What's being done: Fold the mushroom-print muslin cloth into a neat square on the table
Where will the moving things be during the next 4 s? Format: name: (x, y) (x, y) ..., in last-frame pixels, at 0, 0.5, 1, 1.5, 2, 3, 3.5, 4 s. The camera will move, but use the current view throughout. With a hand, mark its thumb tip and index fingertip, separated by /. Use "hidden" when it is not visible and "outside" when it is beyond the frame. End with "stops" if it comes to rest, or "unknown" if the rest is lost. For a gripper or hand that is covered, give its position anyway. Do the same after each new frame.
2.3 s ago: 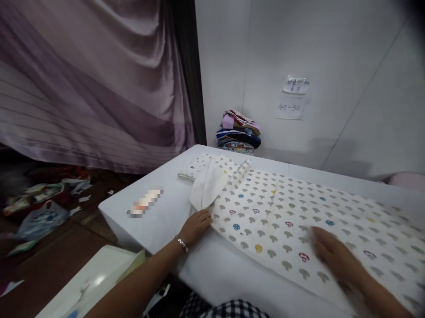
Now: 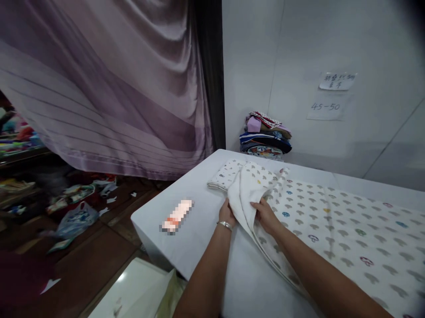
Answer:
mushroom-print muslin cloth: (335, 225) (330, 223) (308, 214) (302, 212) (300, 210) (268, 221) (311, 205) (286, 231)
left hand: (229, 196)/(234, 194) (230, 194)/(228, 188) (217, 191)/(213, 185) (215, 192)/(211, 186) (213, 191)/(211, 186) (215, 188)/(213, 185) (214, 189)/(216, 190) (232, 196)/(237, 192)
right hand: (251, 204)/(250, 196) (244, 195)/(243, 186) (224, 198)/(218, 194) (219, 196)/(217, 188) (216, 198)/(212, 190) (225, 180)/(216, 177) (221, 183)/(216, 180) (246, 181)/(241, 180)

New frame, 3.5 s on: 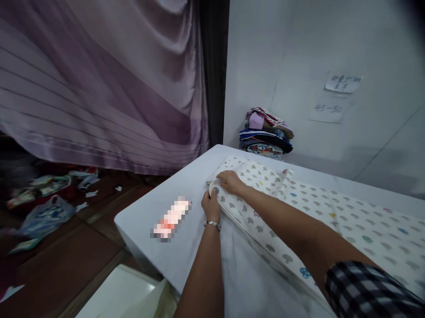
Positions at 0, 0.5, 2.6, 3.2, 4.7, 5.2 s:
mushroom-print muslin cloth: (325, 212) (297, 239) (275, 225) (315, 218) (339, 240) outside
left hand: (216, 188)/(217, 189) (238, 198)/(243, 194) (199, 192)/(202, 194) (194, 193)/(199, 196) unknown
right hand: (223, 182)/(217, 178) (250, 181)/(244, 180) (233, 154)/(233, 152) (245, 207)/(242, 194) (344, 308)/(329, 268) (402, 283)/(365, 251)

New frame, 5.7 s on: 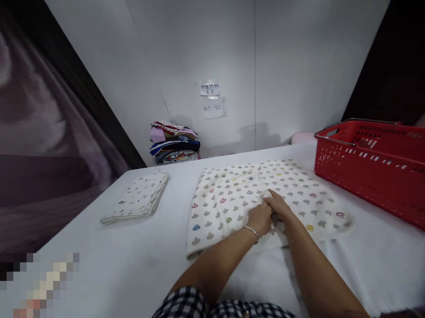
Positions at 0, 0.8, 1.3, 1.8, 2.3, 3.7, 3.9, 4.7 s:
mushroom-print muslin cloth: (256, 194) (267, 193) (266, 195) (265, 194) (262, 194) stops
left hand: (270, 217)/(273, 209) (249, 227)/(259, 219) (239, 228)/(249, 227) (237, 241)/(247, 244) (235, 244)/(245, 245) (262, 237)/(265, 238) (263, 236)/(266, 237) (269, 243)/(270, 242)
right hand: (264, 198)/(265, 188) (332, 177)/(338, 166) (339, 193)/(344, 179) (340, 212)/(346, 200) (343, 216)/(350, 212) (334, 232)/(323, 229) stops

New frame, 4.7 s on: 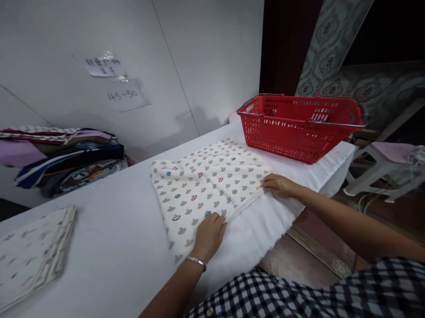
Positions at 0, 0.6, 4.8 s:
mushroom-print muslin cloth: (206, 184) (207, 184) (210, 199)
left hand: (224, 224)/(225, 222) (224, 226)/(224, 224) (150, 284)/(157, 271)
right hand: (265, 189)/(260, 189) (269, 190)/(263, 190) (262, 178)/(264, 171)

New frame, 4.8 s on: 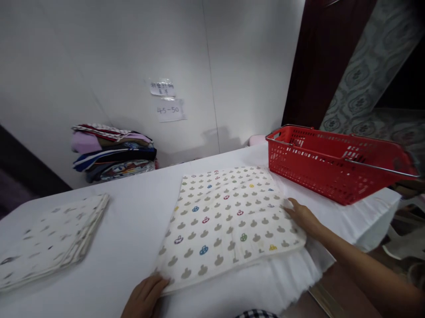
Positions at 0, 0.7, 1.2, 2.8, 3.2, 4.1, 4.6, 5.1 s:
left hand: (158, 295)/(167, 282) (188, 195)/(191, 193) (196, 179)/(197, 178) (195, 180)/(193, 176) (195, 180)/(193, 176) (170, 261)/(161, 247) (163, 271)/(152, 258) (160, 252)/(156, 240)
right hand: (285, 207)/(287, 199) (243, 177)/(239, 177) (237, 172)/(235, 171) (258, 168)/(256, 167) (254, 169)/(253, 166) (295, 224)/(296, 214) (297, 225)/(303, 211) (289, 214)/(289, 197)

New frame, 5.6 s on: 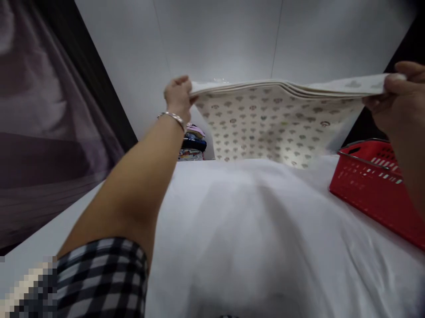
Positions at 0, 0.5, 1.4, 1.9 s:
mushroom-print muslin cloth: (272, 119) (233, 205) (237, 237) (235, 218)
right hand: (383, 87)/(392, 69) (301, 226)/(298, 219) (354, 287)/(341, 259) (330, 236)/(325, 225)

